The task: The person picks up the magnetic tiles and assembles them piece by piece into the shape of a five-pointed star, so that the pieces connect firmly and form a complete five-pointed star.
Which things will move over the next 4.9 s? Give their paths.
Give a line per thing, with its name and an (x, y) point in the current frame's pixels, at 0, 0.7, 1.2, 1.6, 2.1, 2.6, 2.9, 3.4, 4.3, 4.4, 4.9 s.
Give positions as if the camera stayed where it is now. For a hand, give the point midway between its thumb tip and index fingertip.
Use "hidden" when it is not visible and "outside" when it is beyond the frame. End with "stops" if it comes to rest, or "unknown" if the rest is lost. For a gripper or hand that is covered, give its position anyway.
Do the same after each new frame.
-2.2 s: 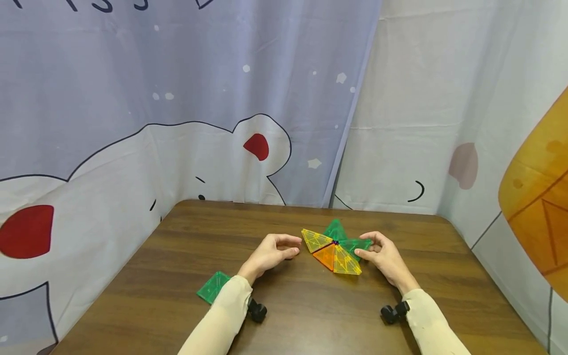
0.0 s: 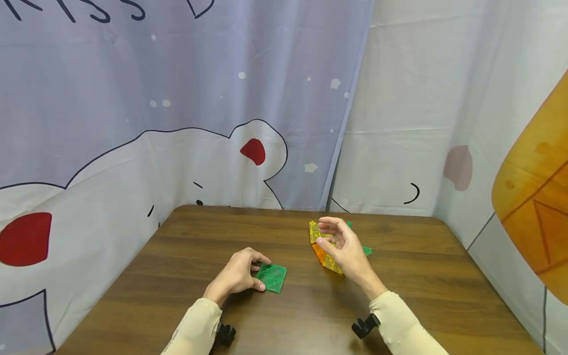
green folding magnetic tile piece: (272, 277) (273, 278) (279, 278) (279, 277) (283, 271) (282, 265) (281, 265) (280, 265) (290, 258) (294, 256) (311, 251)
left hand: (265, 274) (262, 279) (266, 278) (267, 275) (268, 267) (268, 259) (267, 259) (266, 260) (274, 253) (279, 251) (295, 246)
right hand: (316, 230) (289, 270) (287, 275) (288, 269) (293, 261) (293, 263) (291, 260) (344, 217) (351, 248) stops

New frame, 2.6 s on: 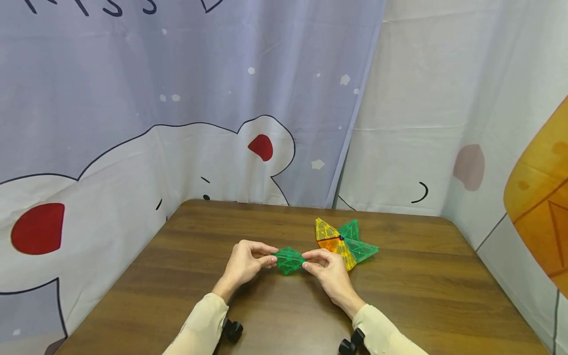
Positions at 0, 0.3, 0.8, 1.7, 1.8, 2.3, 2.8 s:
green folding magnetic tile piece: (288, 261) (287, 261) (286, 261) (296, 255) (300, 252) (317, 248) (320, 249)
left hand: (275, 255) (273, 255) (272, 256) (281, 249) (285, 247) (301, 242) (305, 245)
right hand: (299, 259) (297, 257) (351, 215) (358, 246) stops

